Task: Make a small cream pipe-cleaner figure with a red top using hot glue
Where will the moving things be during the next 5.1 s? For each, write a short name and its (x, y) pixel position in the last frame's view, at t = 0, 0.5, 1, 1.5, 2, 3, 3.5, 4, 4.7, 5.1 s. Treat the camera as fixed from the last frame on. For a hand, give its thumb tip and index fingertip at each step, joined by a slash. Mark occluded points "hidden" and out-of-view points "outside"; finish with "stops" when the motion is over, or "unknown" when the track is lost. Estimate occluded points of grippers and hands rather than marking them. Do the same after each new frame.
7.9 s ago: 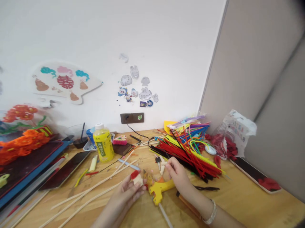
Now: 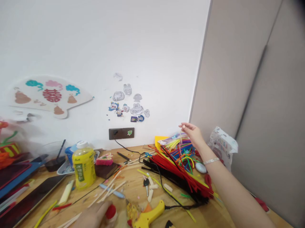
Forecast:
cream pipe-cleaner figure with red top: hidden (112, 206) (118, 216) (122, 222) (126, 222) (125, 222) (125, 222) (119, 210) (119, 207) (115, 204)
cream pipe cleaner: hidden (179, 206) (172, 201) (167, 197) (163, 194) (139, 206) (125, 213) (140, 208) (158, 201) (163, 196)
right hand: (182, 126)/(180, 123) (158, 164)/(152, 169) (126, 207)/(131, 209) (127, 214)/(127, 212) (124, 215)/(125, 218) (123, 208)/(124, 213) (123, 208)/(125, 211) (122, 218)/(114, 211) (120, 213)/(120, 217) (125, 216)/(125, 218)

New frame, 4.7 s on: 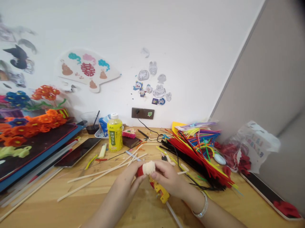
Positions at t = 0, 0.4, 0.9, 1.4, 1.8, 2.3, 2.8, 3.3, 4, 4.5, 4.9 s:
cream pipe-cleaner figure with red top: (147, 168) (143, 166) (141, 164) (143, 168) (146, 175) (151, 182) (156, 187) (156, 185) (154, 180) (149, 171) (149, 171)
cream pipe cleaner: (181, 173) (184, 171) (187, 184) hidden hidden hidden (156, 179) hidden hidden hidden hidden
left hand: (145, 175)/(147, 166) (142, 171)/(143, 166) (142, 169)/(142, 168) (146, 173)/(144, 172) (148, 180)/(150, 180) (150, 186)/(155, 182) (153, 195)/(157, 189) (152, 192)/(158, 181) (151, 185)/(156, 178) (146, 177)/(149, 170) (145, 177)/(148, 171)
right hand: (149, 173)/(147, 176) (150, 176)/(149, 178) (147, 179)/(146, 182) (150, 176)/(149, 179) (149, 176)/(148, 181) (153, 176)/(153, 179) (155, 179)/(157, 177) (155, 175)/(157, 177) (153, 171)/(154, 173) (149, 168)/(151, 168) (148, 170)/(151, 172)

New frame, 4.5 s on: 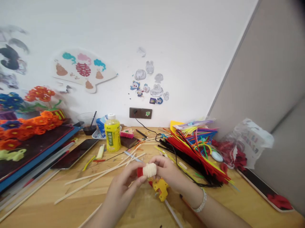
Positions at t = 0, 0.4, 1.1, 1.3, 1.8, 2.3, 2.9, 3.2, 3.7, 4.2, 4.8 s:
cream pipe-cleaner figure with red top: (147, 170) (147, 171) (143, 165) (146, 169) (149, 178) (154, 186) (145, 167) (143, 166) (147, 176) (152, 185) (146, 168)
cream pipe cleaner: hidden hidden (145, 173) (146, 178) (151, 177) (157, 176) (148, 178) (144, 179) (150, 178) (156, 176) (152, 174)
left hand: (144, 176)/(147, 169) (143, 177)/(146, 171) (140, 170)/(140, 167) (143, 173)/(146, 170) (148, 181)/(152, 182) (150, 191)/(154, 188) (142, 171)/(143, 169) (141, 171)/(143, 168) (144, 179)/(149, 179) (147, 189)/(151, 188) (146, 173)/(143, 170)
right hand: (147, 167)/(149, 168) (146, 169)/(149, 172) (148, 178)/(147, 181) (151, 179)/(153, 185) (154, 175)/(157, 177) (156, 172)/(158, 174) (144, 177)/(142, 184) (146, 186)/(151, 188) (154, 182)/(158, 184) (157, 172)/(158, 177) (148, 168)/(148, 179)

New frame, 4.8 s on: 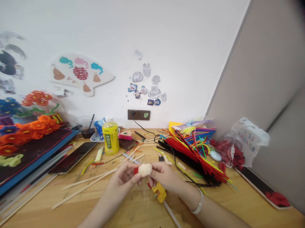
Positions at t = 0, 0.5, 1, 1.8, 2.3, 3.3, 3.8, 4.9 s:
cream pipe-cleaner figure with red top: (143, 170) (139, 166) (143, 170) (146, 179) (158, 191) (156, 189) (157, 189) (154, 185)
left hand: (144, 175)/(141, 172) (140, 170)/(136, 167) (144, 173)/(140, 171) (139, 184)/(146, 175) (157, 197)/(158, 190) (161, 193)/(153, 194) (162, 193)/(157, 192) (155, 185)/(155, 185)
right hand: (146, 170)/(146, 180) (144, 181)/(145, 184) (145, 178)/(146, 163) (151, 186)/(150, 177) (166, 202)/(161, 188) (160, 192)/(157, 187) (160, 191)/(157, 188) (158, 192)/(152, 180)

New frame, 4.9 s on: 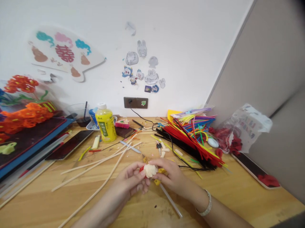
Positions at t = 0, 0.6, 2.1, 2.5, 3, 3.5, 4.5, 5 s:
cream pipe-cleaner figure with red top: (149, 170) (150, 172) (148, 172) (148, 172) (147, 170) (142, 165) (134, 160) (134, 160)
yellow hot glue gun: (159, 175) (159, 175) (159, 175) (159, 175) (159, 175) (156, 168) (168, 162) (169, 161)
left hand: (150, 171)/(150, 170) (154, 176)/(153, 172) (155, 178)/(153, 171) (157, 178)/(155, 171) (153, 175)/(152, 169) (149, 169)/(146, 163) (142, 162)/(139, 156) (143, 163)/(139, 157)
right hand: (153, 176)/(147, 166) (153, 179)/(146, 171) (154, 169)/(152, 172) (154, 166)/(154, 175) (157, 164)/(152, 168) (162, 166)/(155, 160) (169, 169)/(161, 162) (168, 168)/(163, 164)

